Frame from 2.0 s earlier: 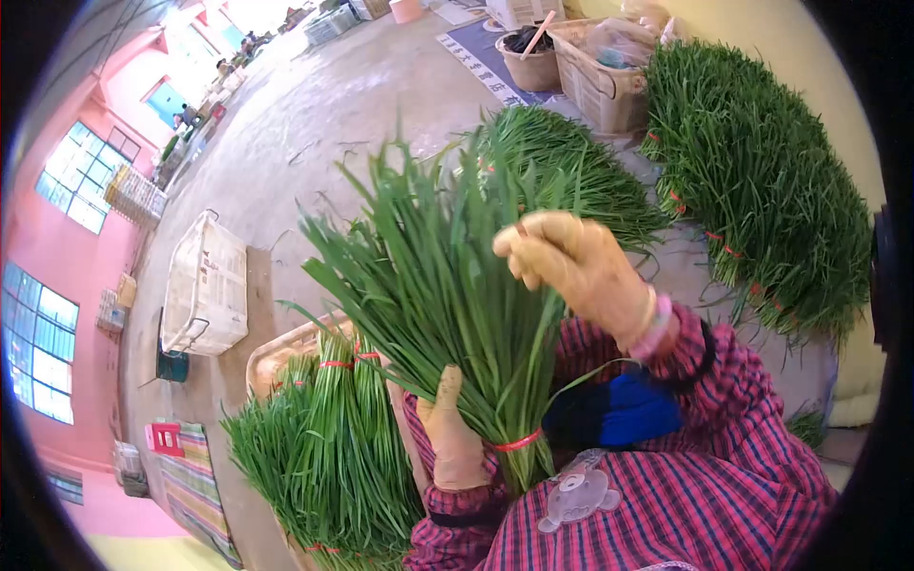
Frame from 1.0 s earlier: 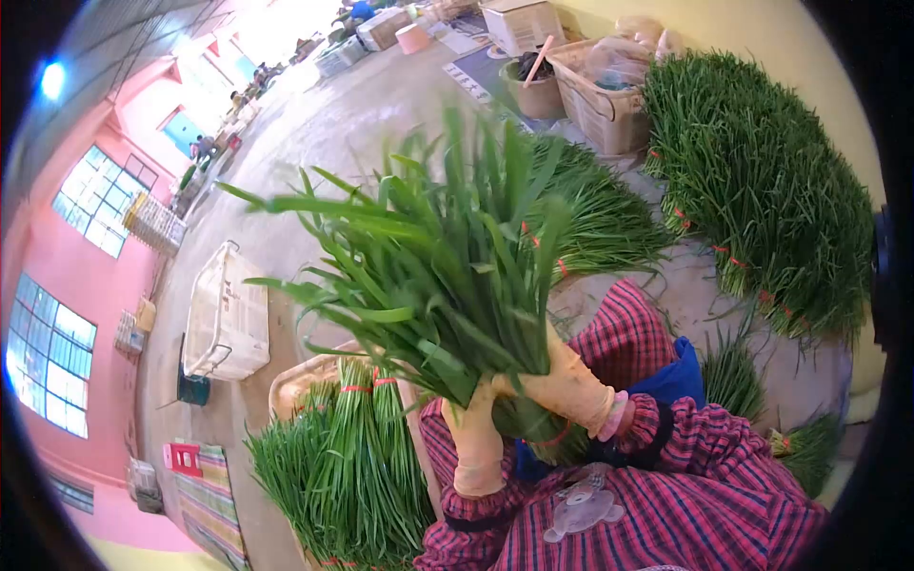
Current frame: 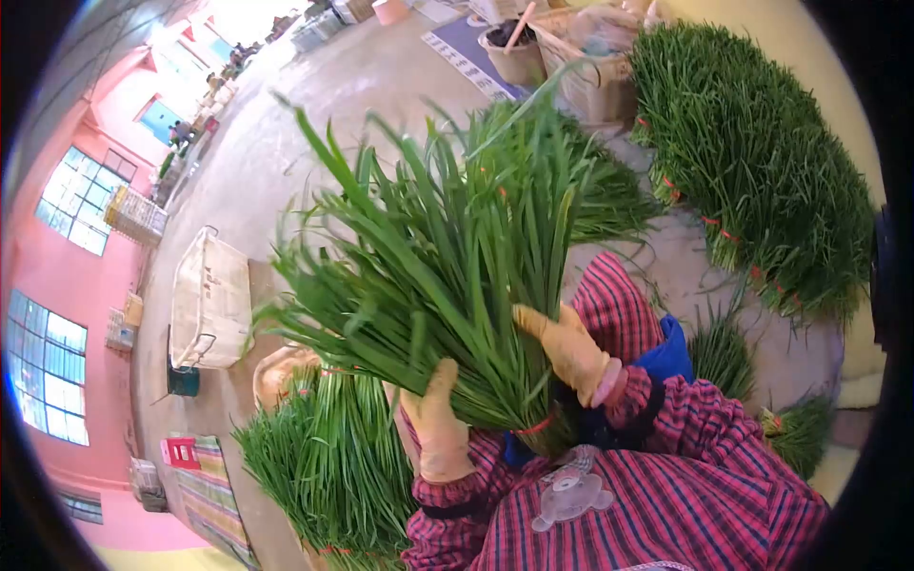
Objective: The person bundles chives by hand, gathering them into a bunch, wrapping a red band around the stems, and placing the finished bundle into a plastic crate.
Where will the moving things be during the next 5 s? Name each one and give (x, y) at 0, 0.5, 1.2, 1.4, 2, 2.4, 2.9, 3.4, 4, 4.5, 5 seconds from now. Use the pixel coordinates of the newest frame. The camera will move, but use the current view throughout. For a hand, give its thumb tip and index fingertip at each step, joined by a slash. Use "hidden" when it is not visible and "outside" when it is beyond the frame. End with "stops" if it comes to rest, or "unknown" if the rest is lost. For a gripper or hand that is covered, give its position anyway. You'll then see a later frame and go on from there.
chive bundle with red band: (457, 285) (454, 305) (430, 316) (412, 325) (518, 315) (480, 338) (287, 421) (230, 498) (308, 419) (322, 414) (315, 416)
left hand: (450, 367)/(431, 349) (440, 363)/(418, 347) (409, 357)/(410, 343) (380, 352)/(386, 335) (445, 382)/(396, 335) (550, 394)/(534, 341) (227, 452)/(211, 411) (230, 463)/(203, 441) (317, 383)/(298, 385) (329, 381)/(314, 388) (324, 379)/(298, 378)
right hand: (515, 310)/(505, 300) (515, 305)/(514, 282) (535, 286)/(530, 271) (544, 314)/(529, 300) (575, 334)/(546, 354) (615, 316)/(565, 343) (432, 465)/(379, 374) (427, 409)/(407, 381) (458, 360)/(444, 343) (457, 383)/(436, 360) (458, 385)/(438, 364)

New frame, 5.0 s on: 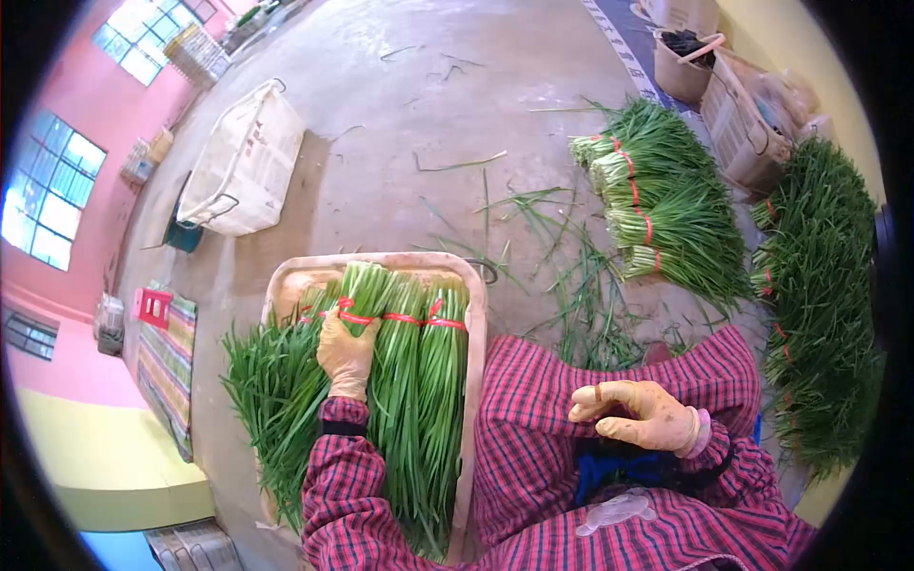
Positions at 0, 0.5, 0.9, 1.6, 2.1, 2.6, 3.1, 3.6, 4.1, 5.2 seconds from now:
chive bundle with red band: (684, 271) (684, 271) (684, 271) (680, 251) (751, 201) (774, 366) (648, 524) (591, 506) (589, 493) (570, 522)
blue cloth: (623, 471) (623, 471) (623, 471) (623, 471) (623, 471) (623, 471) (716, 479) (726, 461) (734, 472) (725, 531)
left hand: (376, 322)/(341, 308) (378, 322)/(347, 304) (358, 366)/(324, 330) (363, 369)/(327, 347) (536, 335)/(486, 277) (732, 252)/(681, 135) (717, 526)/(740, 447) (691, 519)/(689, 464) (672, 512)/(689, 444) (674, 553)/(674, 475)
right hand: (601, 430)/(583, 394) (603, 427)/(582, 392) (690, 265)/(679, 256) (660, 237)/(652, 211) (797, 273)/(831, 204) (802, 389)/(802, 377) (753, 471)/(763, 450) (754, 419)/(764, 408) (744, 450)/(763, 428) (741, 516)/(754, 483)

